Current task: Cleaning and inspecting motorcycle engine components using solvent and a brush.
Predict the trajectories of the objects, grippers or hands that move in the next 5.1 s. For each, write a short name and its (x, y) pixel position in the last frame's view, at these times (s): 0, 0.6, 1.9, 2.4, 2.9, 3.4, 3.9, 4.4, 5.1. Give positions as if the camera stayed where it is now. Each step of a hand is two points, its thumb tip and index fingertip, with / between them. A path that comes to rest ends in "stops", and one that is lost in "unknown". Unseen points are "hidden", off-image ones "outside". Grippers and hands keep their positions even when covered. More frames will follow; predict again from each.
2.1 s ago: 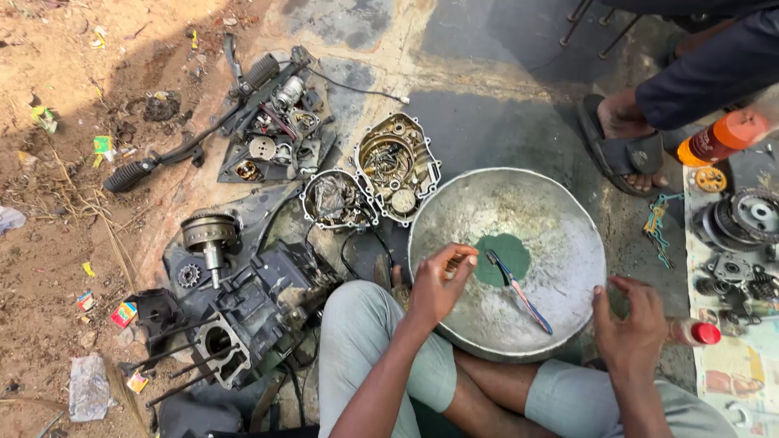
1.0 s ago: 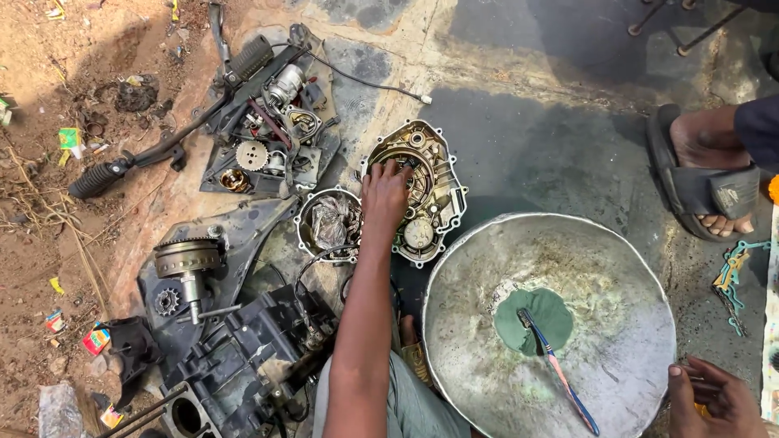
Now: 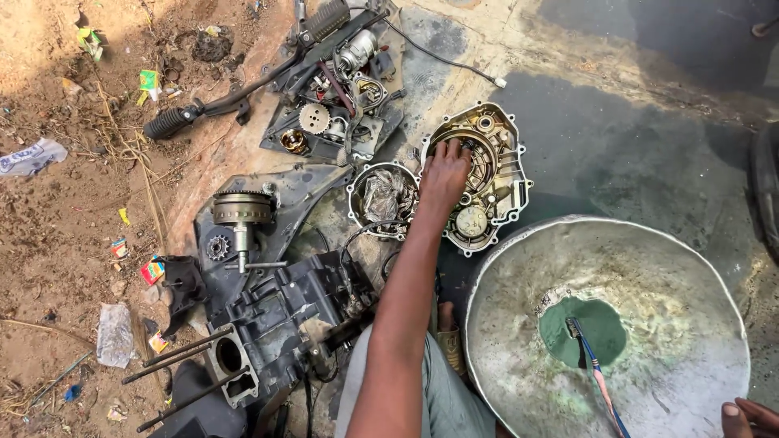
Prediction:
large engine crankcase cover: (477, 175) (477, 175) (501, 158) (502, 153) (480, 147) stops
handful of metal bolts: hidden (443, 135) (370, 180) (375, 176) (378, 175) (398, 182) (408, 179) (403, 169) (402, 169)
left hand: (456, 164)/(462, 158) (454, 132)/(462, 124) (357, 164)/(362, 164) (361, 163)/(368, 162) (364, 161)/(372, 159) (392, 166)/(395, 152) (399, 156)/(406, 142) (390, 150)/(400, 136) (377, 154)/(390, 164)

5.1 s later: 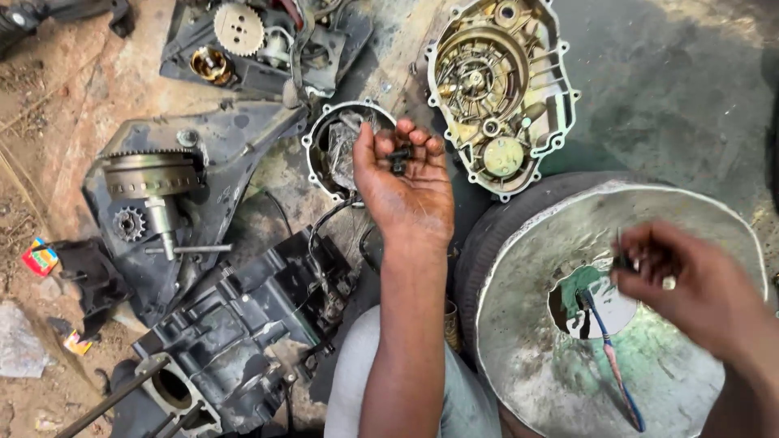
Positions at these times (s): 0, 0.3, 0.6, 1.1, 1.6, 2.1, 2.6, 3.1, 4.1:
handful of metal bolts: (400, 157) (403, 159) (409, 164) (411, 155) (416, 154) (429, 157) (439, 147) (422, 155) (426, 159)
small black engine part: (624, 262) (575, 329) stops
left hand: (360, 131)/(384, 150) (374, 123)/(399, 120) (389, 130)/(402, 114) (389, 122)/(405, 102) (391, 125)/(414, 105) (411, 134)/(430, 116) (416, 132)/(436, 119) (391, 136)/(415, 134) (397, 136)/(416, 121)
right hand: (611, 281)/(617, 247) (592, 251)/(602, 235) (542, 150)/(537, 148) (527, 155)/(518, 147) (532, 159)/(533, 144) (526, 157)/(533, 146) (495, 105)/(498, 88) (505, 91)/(497, 82) (506, 102)/(513, 97)

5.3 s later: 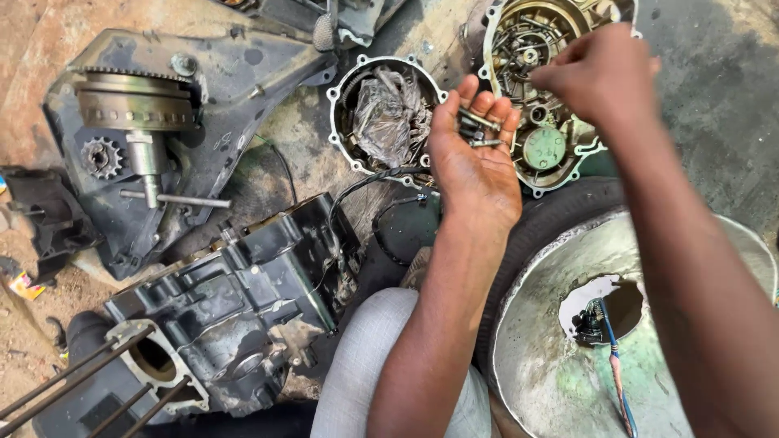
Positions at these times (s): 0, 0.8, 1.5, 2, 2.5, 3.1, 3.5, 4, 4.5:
large engine crankcase cover: (554, 83) (544, 91) outside outside outside outside outside outside (731, 82)
handful of metal bolts: (477, 128) (480, 137) (564, 194) (600, 274) (626, 331) (608, 326) (599, 320) (613, 316) (601, 300)
left hand: (447, 97)/(470, 87) (452, 97)/(470, 115) (547, 157)/(585, 151) (630, 282)/(663, 280) (626, 291)/(650, 296) (602, 286)/(647, 309) (608, 277)/(626, 301) (635, 277)/(623, 299) (611, 255)/(615, 279)
right hand: (535, 80)/(555, 81) (581, 107)/(591, 89) outside outside outside outside outside outside (775, 92)/outside

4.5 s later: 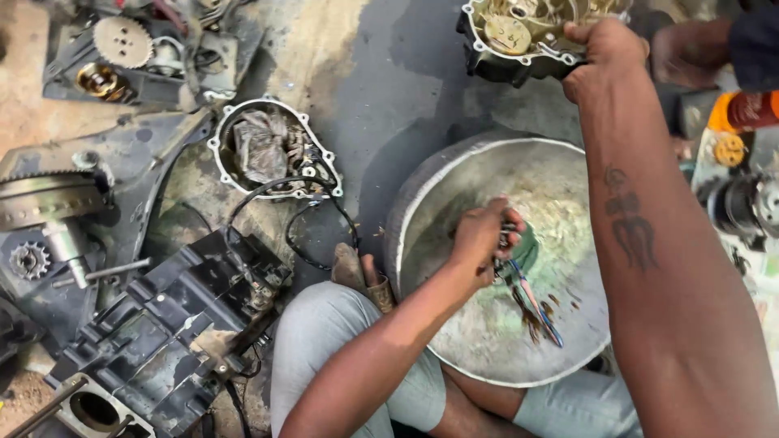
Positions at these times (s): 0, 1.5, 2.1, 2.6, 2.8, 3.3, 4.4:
large engine crankcase cover: (542, 30) (469, 90) stops
blue and pink toothbrush: (531, 304) (531, 304) (531, 304) (581, 282) (584, 292) stops
handful of metal bolts: (504, 240) (507, 208) (501, 207) (494, 206) (497, 212) (495, 213) (493, 207)
small black engine part: (506, 271) (506, 271) (506, 271) (506, 271) (500, 258) hidden (574, 234)
left hand: (501, 199)/(509, 218) (500, 180)/(515, 211) (498, 163)/(512, 182) (494, 177)/(506, 179) (500, 172)/(505, 185) (496, 171)/(501, 187) (489, 178)/(511, 184)
right hand: (582, 29)/(607, 30) (513, 268)/(554, 186) (541, 297)/(556, 275) (535, 285)/(543, 266) (503, 276)/(524, 246) (502, 276)/(499, 255) (570, 246)/(596, 234)

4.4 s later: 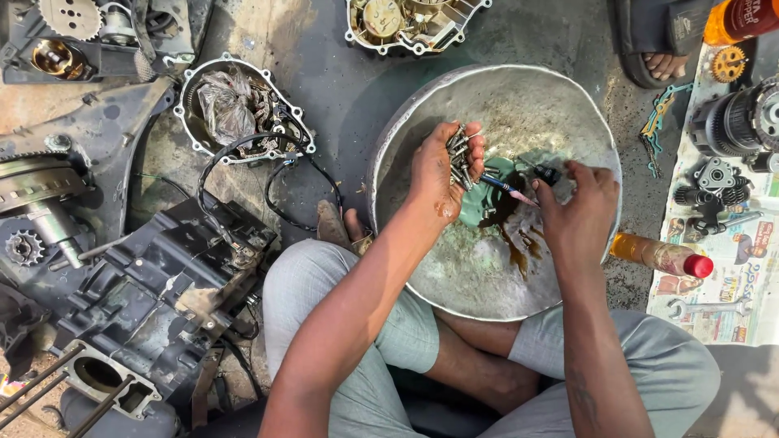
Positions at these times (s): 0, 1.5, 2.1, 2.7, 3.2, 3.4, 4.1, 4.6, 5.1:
blue and pink toothbrush: (516, 193) (516, 193) (516, 193) (516, 193) (516, 193) (516, 193) (488, 215) (498, 231) (497, 218)
handful of metal bolts: (460, 156) (457, 162) (463, 167) (460, 161) (463, 165) (461, 168) (458, 160) (462, 174) (482, 192)
small black engine part: (547, 175) (498, 180) stops
left hand: (453, 126)/(476, 130) (447, 131)/(468, 136) (454, 135)/(473, 139) (452, 128)/(473, 131) (453, 133)/(474, 137) (458, 138)/(475, 145) (445, 129)/(464, 134) (448, 142)/(470, 144) (470, 159)/(486, 165)
right hand: (541, 186)/(566, 169) (458, 222)/(457, 203) (513, 169)/(514, 149) (480, 199)/(478, 175) (502, 187)/(508, 170) (511, 165)/(524, 150) (510, 226)/(504, 213) (513, 237)/(516, 237) (500, 226)/(499, 225)

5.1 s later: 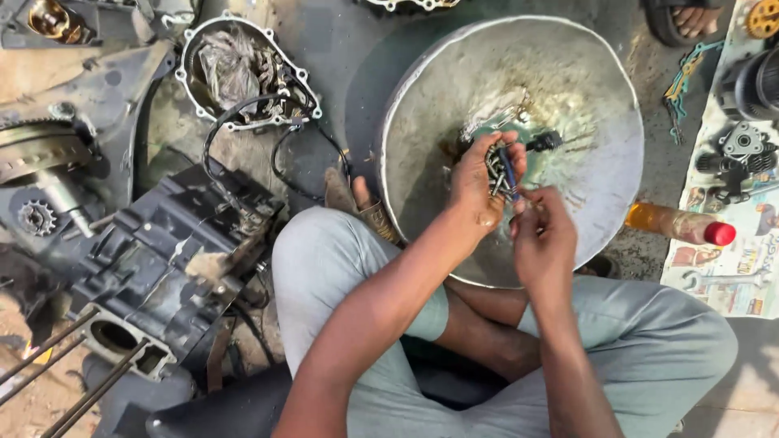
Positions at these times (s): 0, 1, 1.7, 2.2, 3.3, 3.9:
blue and pink toothbrush: (516, 197) (522, 220) (503, 202) (543, 217) (547, 197) (555, 180)
handful of metal bolts: (499, 170) (480, 154) (500, 163) (482, 159) (488, 161) (474, 147)
left hand: (488, 135)/(504, 142) (469, 120)/(492, 121) (486, 137)/(512, 143) (485, 128)/(507, 135) (483, 129)/(500, 137) (457, 114)/(477, 121)
right hand: (518, 206)/(517, 205) (525, 224)/(523, 216) (506, 213)/(506, 215) (541, 235)/(542, 226) (544, 211)/(550, 204) (503, 173)/(524, 150)

